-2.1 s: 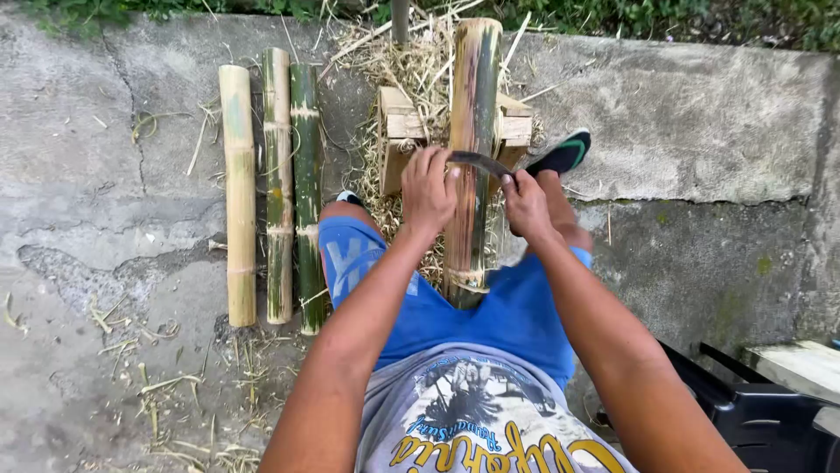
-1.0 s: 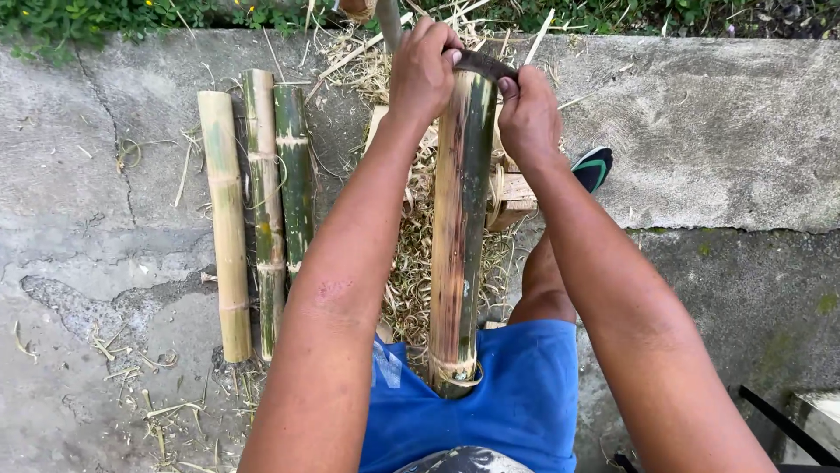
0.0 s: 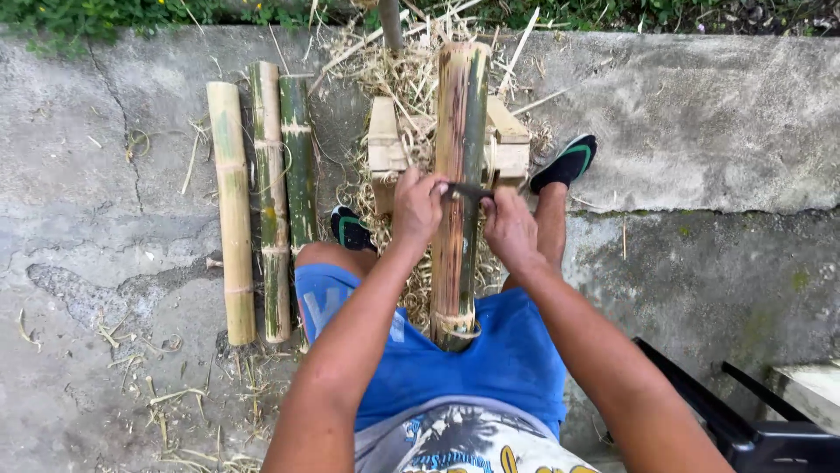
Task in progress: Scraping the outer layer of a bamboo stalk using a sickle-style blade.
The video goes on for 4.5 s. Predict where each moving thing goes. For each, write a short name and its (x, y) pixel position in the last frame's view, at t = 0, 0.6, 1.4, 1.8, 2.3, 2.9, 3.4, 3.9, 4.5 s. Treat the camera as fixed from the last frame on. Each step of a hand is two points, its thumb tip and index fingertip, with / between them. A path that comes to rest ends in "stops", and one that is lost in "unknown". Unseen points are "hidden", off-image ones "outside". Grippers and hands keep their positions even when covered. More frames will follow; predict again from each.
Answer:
curved sickle blade with dark handle: (472, 191) (478, 87) (471, 37) (472, 86) (471, 42) (470, 140) (475, 96) (478, 77) (461, 226)
left hand: (440, 187)/(444, 181) (448, 80)/(445, 81) (448, 27)/(447, 26) (448, 70)/(440, 73) (450, 31)/(442, 33) (441, 131)/(432, 139) (445, 87)/(439, 94) (448, 67)/(437, 79) (434, 222)/(427, 223)
right hand: (487, 199)/(497, 202) (490, 97)/(502, 107) (484, 52)/(498, 68) (483, 93)/(497, 112) (484, 56)/(497, 73) (483, 148)/(498, 158) (492, 102)/(503, 110) (493, 83)/(507, 94) (479, 233)/(489, 235)

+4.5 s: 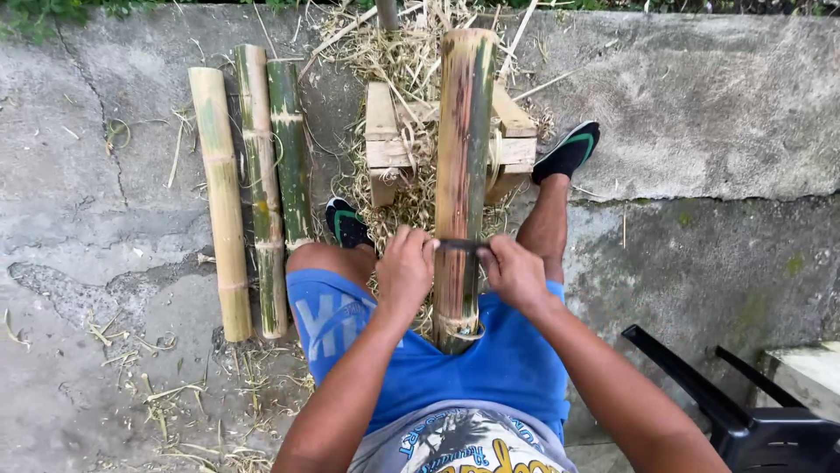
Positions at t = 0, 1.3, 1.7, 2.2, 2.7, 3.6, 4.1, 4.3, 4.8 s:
curved sickle blade with dark handle: (463, 244) (472, 124) (467, 181) (471, 219) (480, 106) (472, 261) (469, 317) (473, 290) (468, 330)
left hand: (435, 243)/(427, 243) (441, 118)/(432, 125) (435, 173)/(429, 183) (439, 212)/(434, 215) (454, 90)/(442, 90) (447, 256)/(438, 260) (444, 317)/(438, 322) (443, 287)/(440, 293) (439, 331)/(435, 334)
right hand: (481, 251)/(492, 253) (487, 131)/(501, 137) (486, 189)/(497, 196) (489, 224)/(500, 231) (492, 116)/(502, 128) (486, 265)/(496, 270) (485, 321)/(494, 323) (489, 301)/(494, 303) (484, 334)/(495, 334)

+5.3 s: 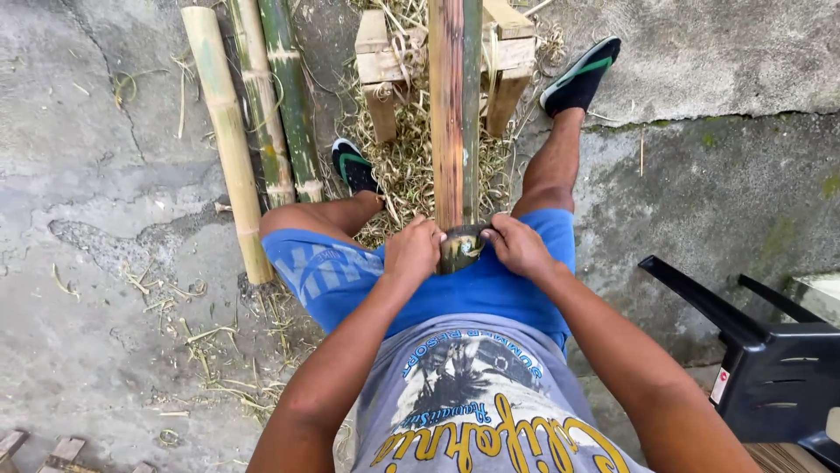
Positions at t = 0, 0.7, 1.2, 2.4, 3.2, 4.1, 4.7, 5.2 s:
curved sickle blade with dark handle: (470, 230) outside outside outside (476, 101) outside (489, 30) outside
left hand: (440, 233)/(437, 236) outside outside outside (440, 98)/(435, 108) outside (443, 1)/(435, 10) outside
right hand: (484, 233)/(495, 233) outside outside outside (495, 106)/(506, 112) outside (490, 66)/(499, 54) outside

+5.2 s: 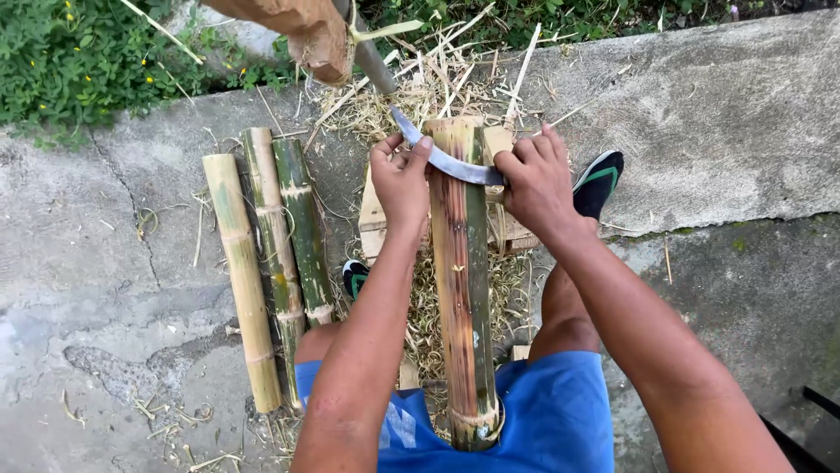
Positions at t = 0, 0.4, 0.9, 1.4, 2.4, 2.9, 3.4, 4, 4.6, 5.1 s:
curved sickle blade with dark handle: (465, 171) (469, 155) (472, 157) (471, 155) (466, 148) (535, 140) (616, 286) (606, 321) (605, 352) (568, 345)
thick bamboo stalk with reddish-brown streaks: (463, 282) (463, 282) (463, 282) (463, 282) (463, 282) (463, 282) (467, 261) (468, 271) (468, 284) (475, 305)
left hand: (425, 139)/(406, 136) (418, 116)/(427, 129) (425, 105)/(428, 121) (420, 119)/(427, 130) (414, 118)/(425, 127) (396, 132)/(408, 131) (505, 371)/(444, 328) (493, 374)/(464, 330) (488, 392)/(490, 362) (511, 434)/(453, 377)
right hand: (510, 172)/(504, 165) (507, 153)/(504, 148) (511, 152)/(509, 151) (513, 150)/(509, 146) (515, 147)/(514, 148) (547, 156)/(550, 144) (603, 326)/(602, 325) (627, 350)/(593, 359) (628, 375)/(591, 381) (583, 376)/(569, 377)

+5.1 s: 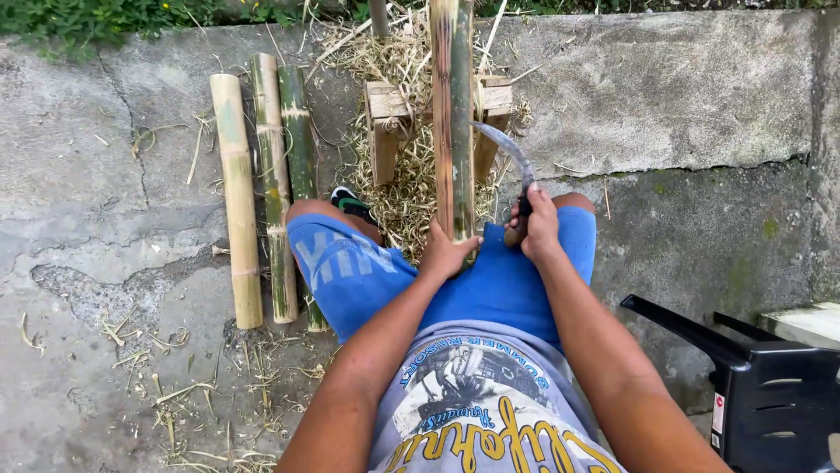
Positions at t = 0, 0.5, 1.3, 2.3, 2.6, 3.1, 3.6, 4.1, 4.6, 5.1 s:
curved sickle blade with dark handle: (522, 164) (504, 83) (459, 33) (464, 9) (467, 19) (476, 80) (488, 95) (474, 45) (473, 89) (468, 37)
left hand: (480, 242)/(431, 211) (481, 197)/(435, 203) (483, 191)/(443, 200) stops
right hand: (534, 187)/(524, 196) (517, 101)/(512, 116) (473, 38)/(484, 55) (484, 22)/(486, 43) (482, 29)/(483, 50) (494, 89)/(498, 106) (507, 101)/(518, 119) (492, 56)/(499, 76) (493, 98)/(494, 119) (484, 51)/(484, 66)

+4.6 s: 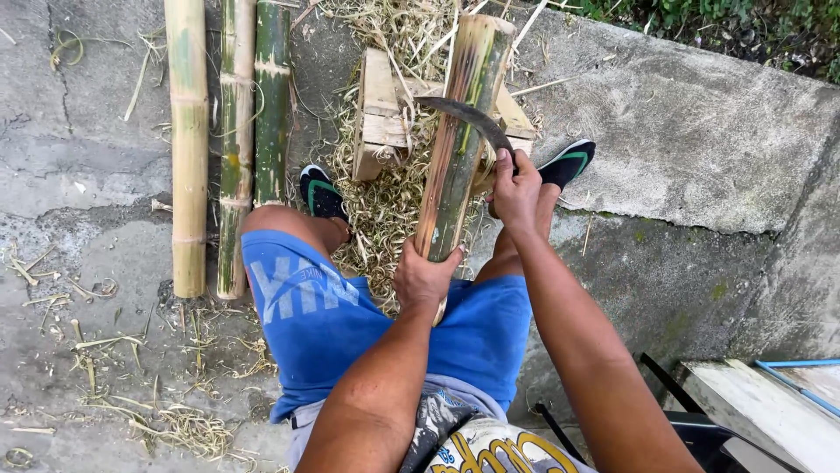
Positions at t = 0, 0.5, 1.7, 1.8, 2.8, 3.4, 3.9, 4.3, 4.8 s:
curved sickle blade with dark handle: (486, 126) (500, 63) (483, 105) (484, 139) (480, 126) (499, 45) (482, 139) (505, 91) (516, 84)
right hand: (505, 149)/(499, 167) (513, 89)/(507, 103) (500, 131)/(504, 148) (498, 164)/(504, 182) (500, 150)/(503, 163) (519, 73)/(518, 98) (498, 164)/(504, 184) (524, 122)/(519, 138) (525, 115)/(516, 133)

